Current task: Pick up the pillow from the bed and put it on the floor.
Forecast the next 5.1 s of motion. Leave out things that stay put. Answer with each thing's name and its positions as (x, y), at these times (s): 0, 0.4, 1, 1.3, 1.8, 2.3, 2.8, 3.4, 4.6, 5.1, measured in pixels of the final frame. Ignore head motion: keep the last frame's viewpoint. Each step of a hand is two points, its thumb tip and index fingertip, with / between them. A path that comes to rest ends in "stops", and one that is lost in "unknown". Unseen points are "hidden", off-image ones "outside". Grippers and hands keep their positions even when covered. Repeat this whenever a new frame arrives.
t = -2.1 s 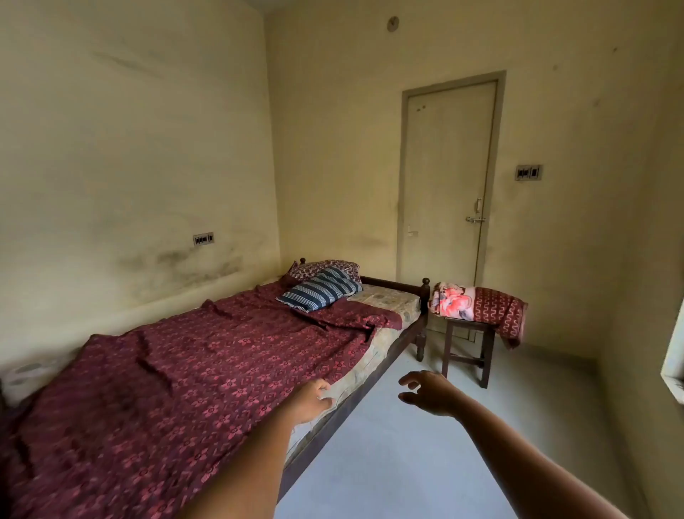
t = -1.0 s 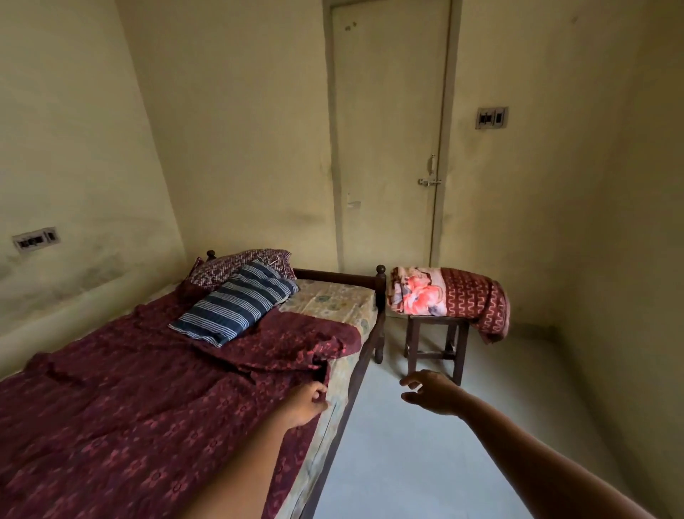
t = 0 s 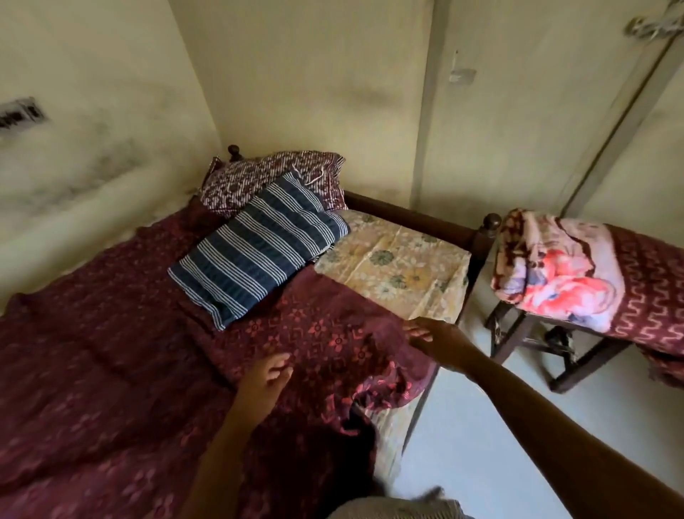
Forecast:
navy pillow with white stripes: (260, 248) (260, 248) (279, 249) (284, 252) (289, 230) (291, 237) (287, 254) (348, 275) (348, 284) (430, 284)
maroon and white patterned pillow: (262, 180) (262, 180) (262, 180) (262, 180) (262, 180) (259, 181) (273, 185) (361, 210) (382, 228) (479, 265)
left hand: (287, 373)/(288, 360) (291, 275)/(292, 264) (279, 196)/(265, 190) (287, 188)/(268, 192) (277, 181)/(278, 194) (284, 183)/(282, 192) (291, 197)/(287, 206) (394, 231)/(394, 235) (385, 255)/(383, 248) (470, 266)/(487, 258)
right hand: (410, 337)/(403, 327) (402, 249)/(394, 245) (349, 222)/(346, 223) (329, 203)/(327, 204) (314, 172)/(325, 182) (308, 183)/(321, 196) (315, 203)/(322, 213) (418, 277)/(427, 282) (413, 260)/(423, 265) (512, 299)/(522, 295)

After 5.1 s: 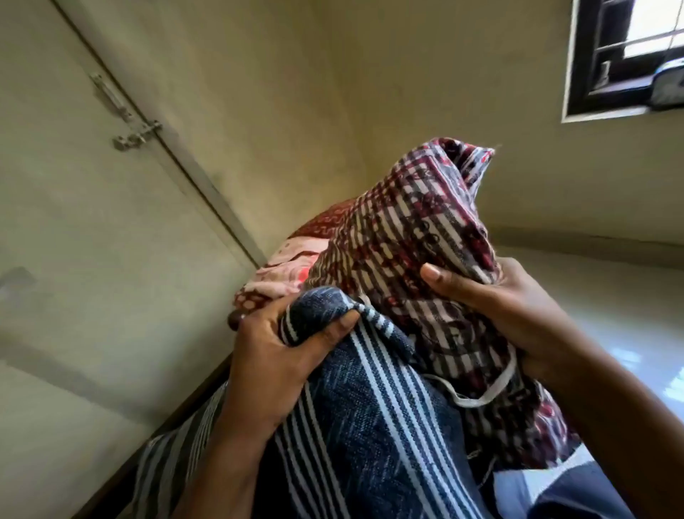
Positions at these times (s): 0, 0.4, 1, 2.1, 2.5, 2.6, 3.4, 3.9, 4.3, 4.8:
navy pillow with white stripes: (331, 439) (468, 320) (541, 261) outside outside outside hidden hidden hidden hidden
maroon and white patterned pillow: (411, 289) (534, 172) (506, 73) outside outside outside hidden hidden hidden hidden
left hand: (352, 335)/(338, 302) (538, 161)/(511, 174) (526, 54)/(491, 132) outside outside outside unknown
right hand: (436, 284)/(417, 274) (554, 184)/(536, 180) (531, 69)/(533, 75) outside outside outside unknown

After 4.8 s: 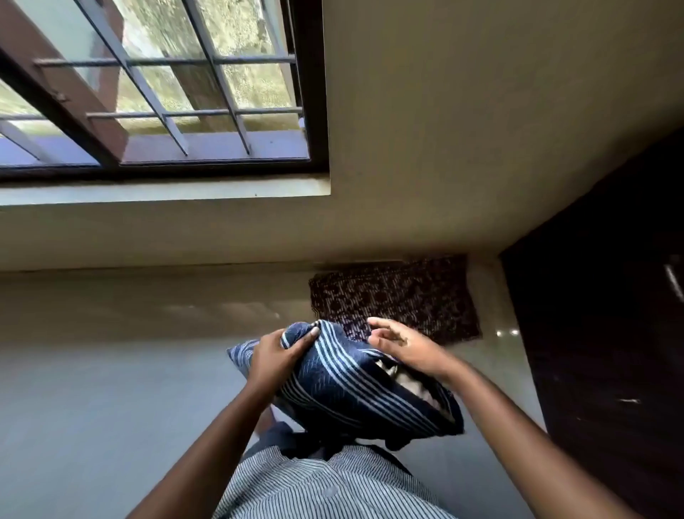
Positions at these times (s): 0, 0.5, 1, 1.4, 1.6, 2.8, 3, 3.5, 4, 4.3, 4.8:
navy pillow with white stripes: (342, 385) (336, 373) (313, 386) (291, 386) (301, 341) (396, 303) (396, 303) (391, 300) stops
left hand: (316, 329)/(314, 337) (316, 302)/(306, 304) (247, 400)/(284, 418) (254, 408)/(260, 416) (283, 370)/(265, 394) (381, 354)/(374, 366) (362, 338)/(362, 345) (349, 326)/(356, 327) (334, 310)/(316, 313) (340, 316)/(337, 324) (336, 346)/(331, 342)
right hand: (365, 339)/(363, 320) (359, 367)/(362, 358) (308, 358)/(316, 354) (278, 365)/(278, 357) (309, 311)/(307, 306) (433, 338)/(434, 342) (405, 330)/(401, 345) (391, 318)/(386, 329) (373, 336)/(361, 318) (382, 333)/(368, 320) (368, 339)/(362, 326)

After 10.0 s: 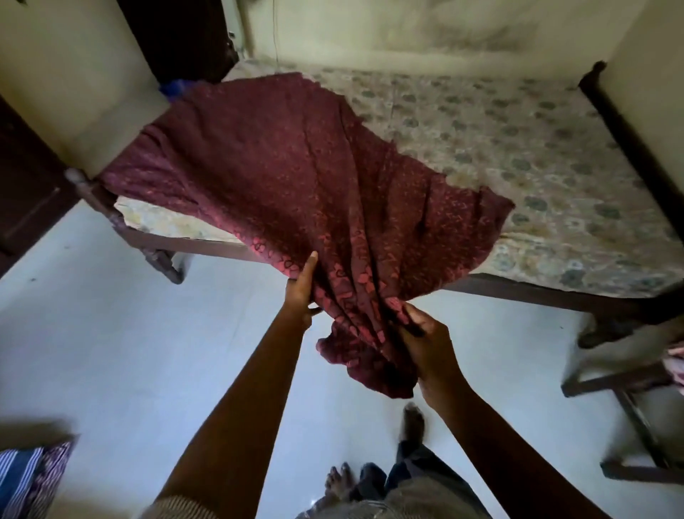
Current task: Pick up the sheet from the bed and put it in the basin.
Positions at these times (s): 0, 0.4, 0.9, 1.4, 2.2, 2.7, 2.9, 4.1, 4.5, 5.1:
maroon floral bed sheet: (321, 203) (335, 220) (380, 248) (428, 258) (473, 287) (494, 302) (515, 305) (512, 337) (559, 381) (498, 455)
left hand: (318, 256)/(319, 270) (338, 303)/(345, 297) (469, 400)/(471, 377) (439, 309)/(416, 294) (498, 305)/(426, 294) (486, 323)/(493, 310) (588, 397)/(561, 346) (460, 331)/(454, 312) (601, 438)/(580, 369) (441, 431)/(415, 403)
right hand: (384, 318)/(381, 299) (443, 347)/(449, 324) (424, 345)/(423, 332) (513, 375)/(518, 346) (539, 400)/(526, 362) (571, 385)/(555, 363) (575, 350)/(539, 336) (580, 394)/(543, 358) (579, 348)/(512, 343) (489, 441)/(475, 417)

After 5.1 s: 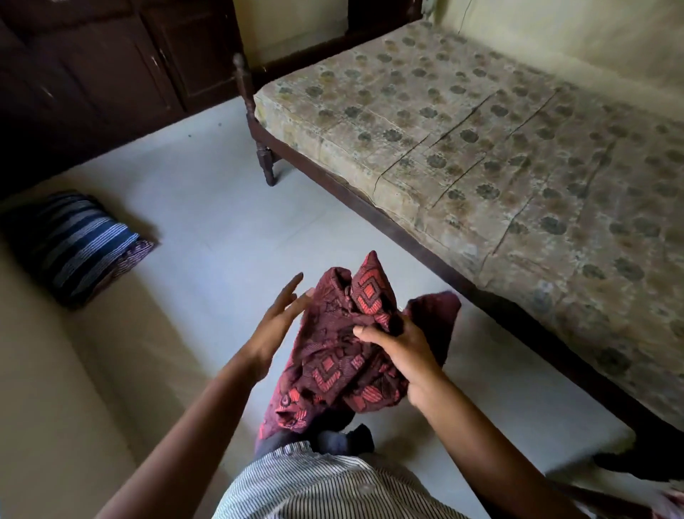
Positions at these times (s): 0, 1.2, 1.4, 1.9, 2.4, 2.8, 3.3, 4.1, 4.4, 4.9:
maroon floral bed sheet: (347, 348) (89, 149) (92, 114) (84, 9) outside outside outside outside outside outside
left hand: (311, 293)/(315, 278) (62, 136)/(79, 144) (63, 95)/(84, 110) outside/(80, 18) outside outside outside outside outside outside
right hand: (346, 333)/(350, 315) (60, 100)/(77, 118) (67, 52)/(84, 82) outside outside outside outside outside outside outside

